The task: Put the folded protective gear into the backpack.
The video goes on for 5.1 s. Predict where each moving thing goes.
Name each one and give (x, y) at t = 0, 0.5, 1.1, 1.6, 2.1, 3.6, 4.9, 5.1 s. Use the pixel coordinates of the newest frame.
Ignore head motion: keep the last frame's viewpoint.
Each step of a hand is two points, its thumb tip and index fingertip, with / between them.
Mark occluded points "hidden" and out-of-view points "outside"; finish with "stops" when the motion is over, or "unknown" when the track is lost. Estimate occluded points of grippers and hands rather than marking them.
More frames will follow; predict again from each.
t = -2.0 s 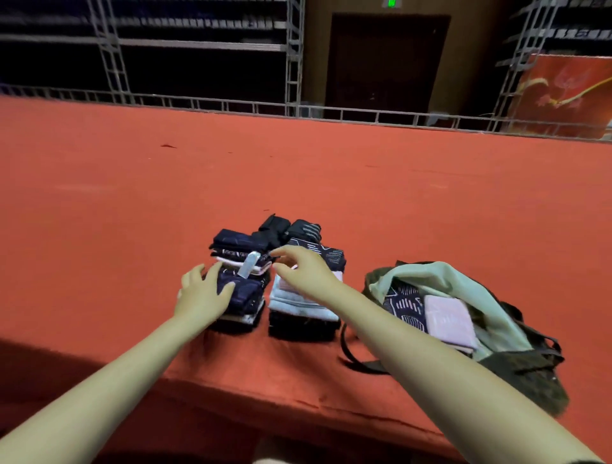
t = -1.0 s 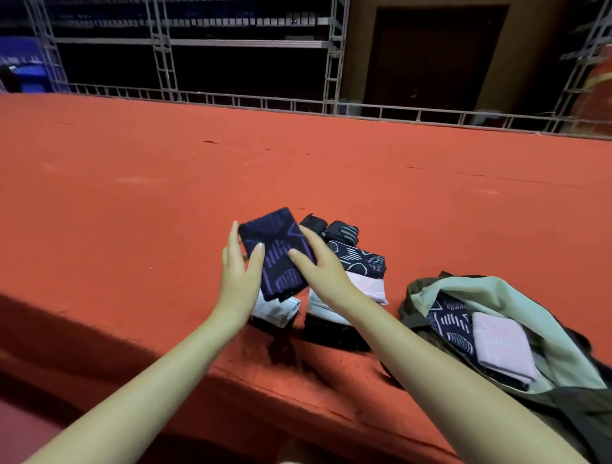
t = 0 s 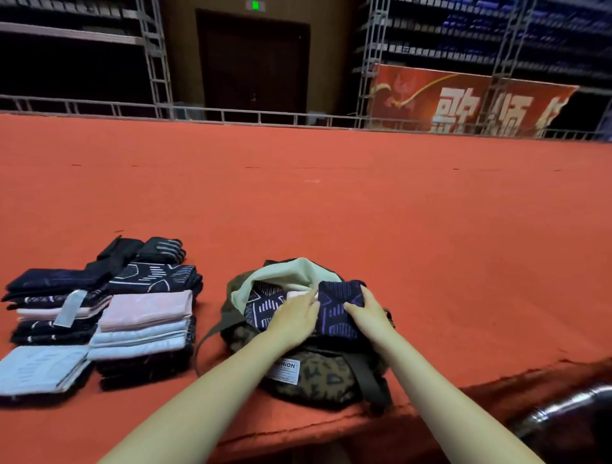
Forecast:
light gray folded sleeve bundle: (40, 371) (40, 371) (40, 371) (40, 371) (40, 371) (10, 341) (289, 306) (280, 288)
left hand: (319, 297)/(326, 295) (306, 325)/(307, 313) (323, 318)/(328, 302) (346, 310)/(348, 289) (350, 312)/(353, 297) outside (245, 310)/(238, 280) (240, 303)/(225, 288)
right hand: (347, 307)/(344, 290) (340, 301)/(341, 281) (350, 321)/(340, 306) (361, 303)/(360, 297) (383, 283)/(373, 278) (61, 307)/(50, 285) (296, 303)/(294, 295) (287, 286)/(284, 278)

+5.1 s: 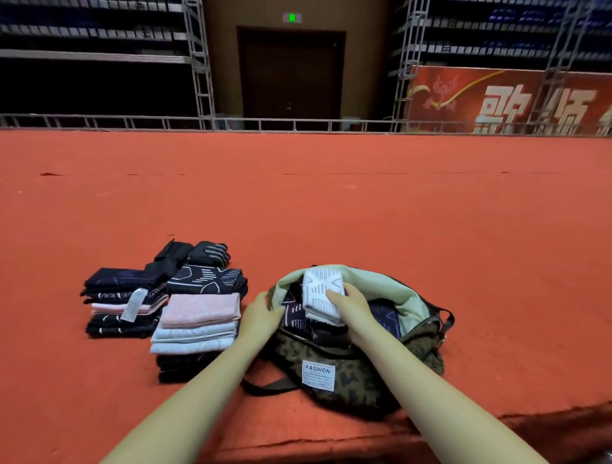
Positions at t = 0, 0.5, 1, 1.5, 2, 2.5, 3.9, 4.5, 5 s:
light gray folded sleeve bundle: (323, 295) (303, 297) (292, 303) (302, 311) (297, 304) stops
pink and gray folded sleeve bundle: (199, 319) (199, 319) (199, 319) (199, 319) (199, 319) (205, 316) (263, 278) (339, 310) (334, 310)
left hand: (284, 308)/(269, 293) (271, 276)/(268, 261) (265, 285)/(270, 270) (301, 302)/(302, 283) (287, 290)/(297, 278) (182, 310)/(179, 286) (188, 341)/(184, 321) (309, 312)/(311, 291) (328, 319)/(324, 300)
right hand: (330, 293)/(327, 285) (303, 307)/(306, 296) (295, 304)/(306, 276) (316, 305)/(327, 284) (324, 293)/(323, 282) (235, 290)/(234, 277) (277, 272)/(274, 254) (343, 310)/(344, 294) (345, 305)/(350, 285)

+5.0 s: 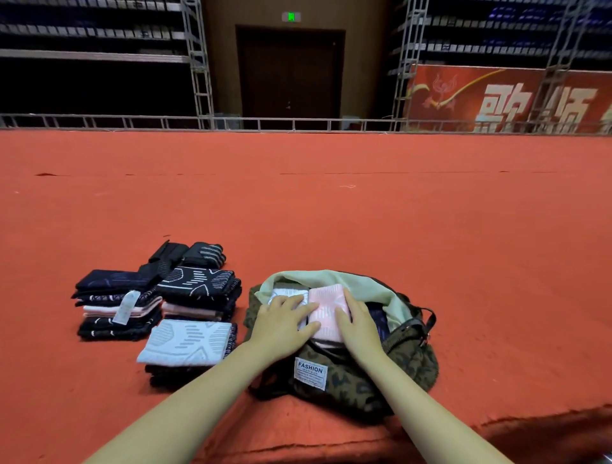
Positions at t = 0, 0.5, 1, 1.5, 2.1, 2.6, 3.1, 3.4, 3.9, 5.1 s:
light gray folded sleeve bundle: (187, 343) (187, 343) (180, 346) (182, 354) (230, 292) (380, 304) (366, 310) (373, 316) (373, 316) (378, 308)
left hand: (321, 321)/(318, 301) (259, 299)/(267, 287) (167, 354)/(170, 323) (172, 372)/(167, 331) (169, 307)/(161, 275) (338, 309)/(345, 288) (354, 311)/(351, 288) (372, 325)/(373, 303) (370, 332)/(380, 316) (200, 353)/(204, 325)
right hand: (339, 307)/(345, 286) (324, 297)/(318, 280) (197, 326)/(194, 322) (188, 351)/(191, 335) (238, 291)/(237, 263) (381, 303)/(383, 292) (367, 309)/(369, 291) (400, 341)/(389, 322) (404, 319)/(401, 310) (251, 337)/(247, 326)

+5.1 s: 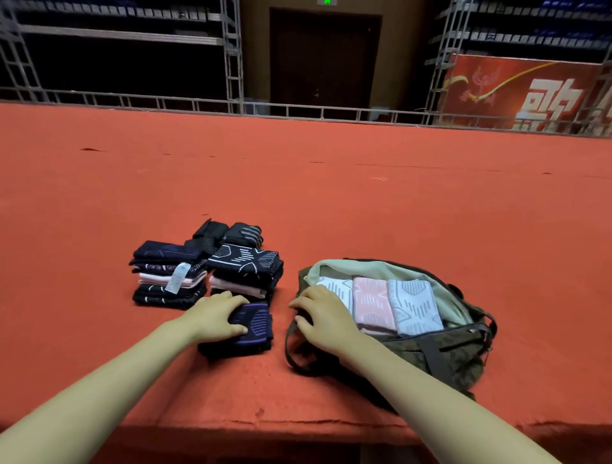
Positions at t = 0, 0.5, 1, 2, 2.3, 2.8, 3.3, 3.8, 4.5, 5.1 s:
navy sleeve with purple pattern: (243, 324) (223, 311) (193, 292) (341, 293) (344, 291) (337, 293) (331, 289) stops
black sleeve with white pattern: hidden (215, 332) (238, 332) (399, 287) (389, 291) (382, 297) (360, 275) (360, 275) (360, 275) hidden
black sleeve with white pattern: (244, 259) (244, 259) (244, 259) (244, 259) (244, 259) (244, 259) (244, 259) (253, 242) (362, 245) (415, 300)
black sleeve with white pattern: hidden hidden hidden hidden hidden hidden hidden (243, 267) (255, 261) (384, 272)
right hand: (298, 316)/(292, 306) (239, 326)/(239, 314) (248, 325)/(251, 311) (394, 288)/(401, 270) (375, 295)/(386, 274) (376, 303)/(390, 276) (273, 242)/(272, 241) (257, 244)/(258, 246) (367, 242)/(371, 231) (419, 303)/(430, 281)

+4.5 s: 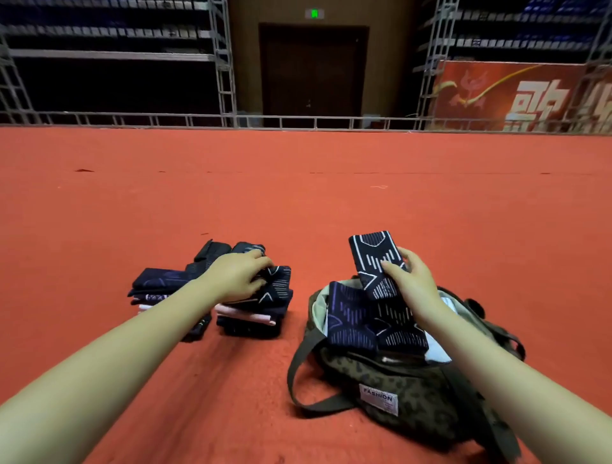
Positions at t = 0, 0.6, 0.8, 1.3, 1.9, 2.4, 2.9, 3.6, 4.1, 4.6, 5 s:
black sleeve with white pattern: (379, 265) (441, 322) (440, 324) (453, 323) stops
black sleeve with white pattern: (265, 286) (408, 296) (401, 312) (399, 300) (397, 308) stops
navy sleeve with purple pattern: hidden (269, 301) (269, 301) (269, 301) (269, 301) (269, 301) (269, 301) (256, 292) (325, 262) (415, 270) (420, 305)
pink folded sleeve: (245, 315) (245, 315) (245, 315) (245, 315) (245, 315) (245, 315) (245, 315) (245, 315) (258, 307) (310, 282) (357, 319)
olive leopard-print backpack: (406, 364) (406, 364) (406, 364) (417, 356) (402, 353) (409, 355) stops
left hand: (265, 277)/(274, 261) (395, 283)/(388, 244) (391, 306)/(387, 277) (448, 329)/(451, 313) (318, 303)/(308, 292) (313, 291)/(314, 275) (265, 294)/(272, 282) (229, 306)/(230, 300) (258, 305)/(272, 288) (297, 254)/(305, 226) (345, 301)/(340, 275)
right hand: (383, 262)/(387, 249) (444, 324)/(453, 299) (451, 323)/(454, 300) (496, 286)/(483, 290) (379, 310)/(369, 293) (349, 317)/(339, 311) (342, 281)/(328, 274) (263, 288)/(268, 287) (330, 260)/(337, 241) (423, 268)/(430, 252) (427, 305)/(431, 283)

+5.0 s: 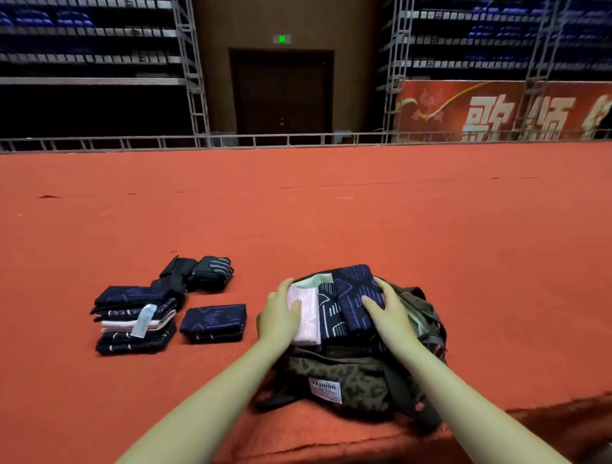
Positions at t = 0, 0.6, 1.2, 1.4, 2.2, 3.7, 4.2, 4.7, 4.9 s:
navy sleeve with purple pattern: (358, 298) (334, 302) (343, 292) (343, 292) (343, 292) (343, 292) hidden hidden hidden
pink folded sleeve: (304, 315) (299, 313) (297, 309) (298, 304) (290, 302) stops
navy sleeve with purple pattern: (214, 320) (214, 320) (214, 320) (214, 320) (214, 320) (133, 300) (234, 300) (339, 295) (349, 291)
black sleeve with white pattern: (215, 337) (215, 337) (215, 337) (215, 337) (215, 337) (210, 300) (306, 284) (385, 312) (381, 310)
olive leopard-print backpack: (359, 349) (359, 349) (349, 345) stops
left hand: (295, 300)/(291, 277) (303, 302)/(290, 280) (273, 295)/(277, 298) (270, 278)/(278, 274) (226, 286)/(227, 278) (152, 285)/(142, 260) (242, 275)/(233, 249) (328, 276)/(316, 251) (334, 276)/(318, 250)
right hand: (364, 297)/(369, 278) (337, 301)/(345, 272) (292, 315)/(294, 291) (296, 310)/(296, 292) (290, 267)/(290, 254) (211, 292)/(216, 285) (310, 272)/(319, 251) (391, 299)/(394, 281) (381, 297)/(389, 274)

